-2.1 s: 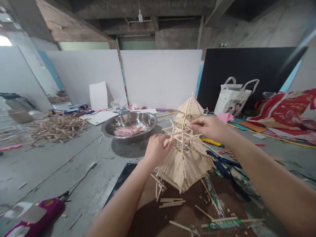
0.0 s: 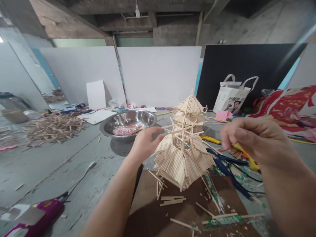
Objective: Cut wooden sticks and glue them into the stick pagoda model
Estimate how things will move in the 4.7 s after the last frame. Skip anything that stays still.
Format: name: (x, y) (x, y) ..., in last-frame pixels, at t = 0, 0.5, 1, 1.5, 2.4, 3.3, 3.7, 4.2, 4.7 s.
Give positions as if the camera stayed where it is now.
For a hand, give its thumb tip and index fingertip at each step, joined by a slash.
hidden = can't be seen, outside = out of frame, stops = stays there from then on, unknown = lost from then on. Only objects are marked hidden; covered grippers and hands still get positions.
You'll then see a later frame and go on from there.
yellow hot glue gun: (245, 155) (245, 155) (245, 155) (246, 151) (262, 139) (220, 133) (189, 128) (187, 130) (188, 131)
left hand: (164, 135)/(164, 131) (161, 130)/(163, 130) stops
right hand: (233, 132)/(232, 145) (224, 145)/(224, 155) (232, 175)/(229, 175) (249, 154)/(251, 155) (258, 140)/(264, 145) unknown

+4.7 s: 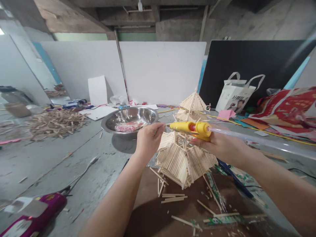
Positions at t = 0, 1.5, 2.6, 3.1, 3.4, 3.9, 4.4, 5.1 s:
yellow hot glue gun: (194, 129) (256, 127) hidden hidden (251, 155) stops
short wooden stick: (173, 196) (173, 196) (173, 196) (173, 196) (173, 196) (173, 196) (177, 200) (182, 207)
short wooden stick: (176, 199) (176, 199) (176, 199) (176, 199) (176, 199) (176, 199) (181, 198) (188, 197)
left hand: (164, 127)/(166, 127) (164, 128)/(165, 129) (159, 129)/(165, 127) (159, 130)/(165, 128) (156, 129)/(162, 127) (158, 143)/(165, 136) (177, 201)/(175, 202) (181, 202)/(178, 203)
right hand: (191, 139)/(188, 132) (242, 136)/(235, 137) unknown

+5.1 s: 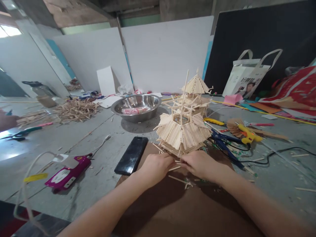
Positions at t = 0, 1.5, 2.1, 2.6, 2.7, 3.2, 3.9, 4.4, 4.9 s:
short wooden stick: (174, 169) (168, 108) (191, 120) (188, 129) (184, 129) hidden hidden hidden hidden
short wooden stick: (181, 163) (198, 109) hidden hidden hidden (182, 95) (179, 97) stops
left hand: (173, 164)/(172, 166) (163, 109)/(164, 108) (182, 121)/(182, 121) (181, 126)/(184, 126) (176, 126)/(180, 125) (174, 128)/(175, 113) (174, 129)/(175, 113) (174, 129)/(176, 113) (164, 121)/(157, 103)
right hand: (181, 164)/(184, 166) (200, 112)/(200, 112) (187, 116)/(186, 116) (193, 111)/(190, 110) (199, 101)/(196, 102) (183, 95)/(181, 99) (181, 97)/(181, 103) stops

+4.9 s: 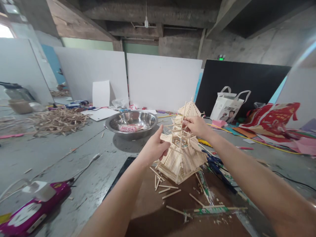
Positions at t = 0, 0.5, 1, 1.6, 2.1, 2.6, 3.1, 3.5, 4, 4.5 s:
short wooden stick: hidden hidden (169, 147) hidden hidden hidden (164, 118) stops
short wooden stick: (183, 123) (183, 123) (184, 123) (191, 129) (203, 174) (212, 204) stops
left hand: (170, 145)/(161, 125) (168, 143)/(160, 124) (172, 151)/(176, 152) (174, 144)/(176, 146) (172, 133)/(171, 126) (162, 125)/(163, 128) stops
right hand: (183, 122)/(183, 128) (183, 122)/(183, 129) (183, 123)/(183, 128) (196, 126)/(191, 127) (207, 175)/(204, 182) (211, 172)/(205, 172) (183, 121)/(180, 121) (182, 122)/(181, 124) (182, 122)/(181, 125) (183, 119)/(181, 120)

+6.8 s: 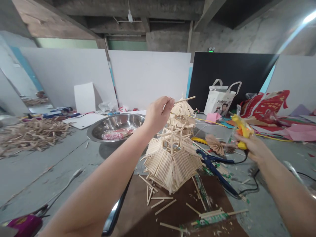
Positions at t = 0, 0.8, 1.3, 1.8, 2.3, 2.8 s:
yellow hot glue gun: (242, 129) (217, 127) (198, 125) stops

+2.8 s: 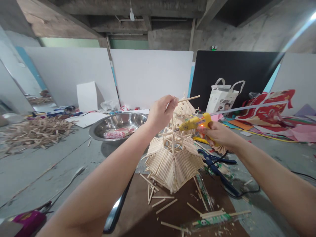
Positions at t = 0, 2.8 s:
yellow hot glue gun: (198, 124) (219, 133)
right hand: (197, 127)/(201, 134) (218, 136)/(218, 144)

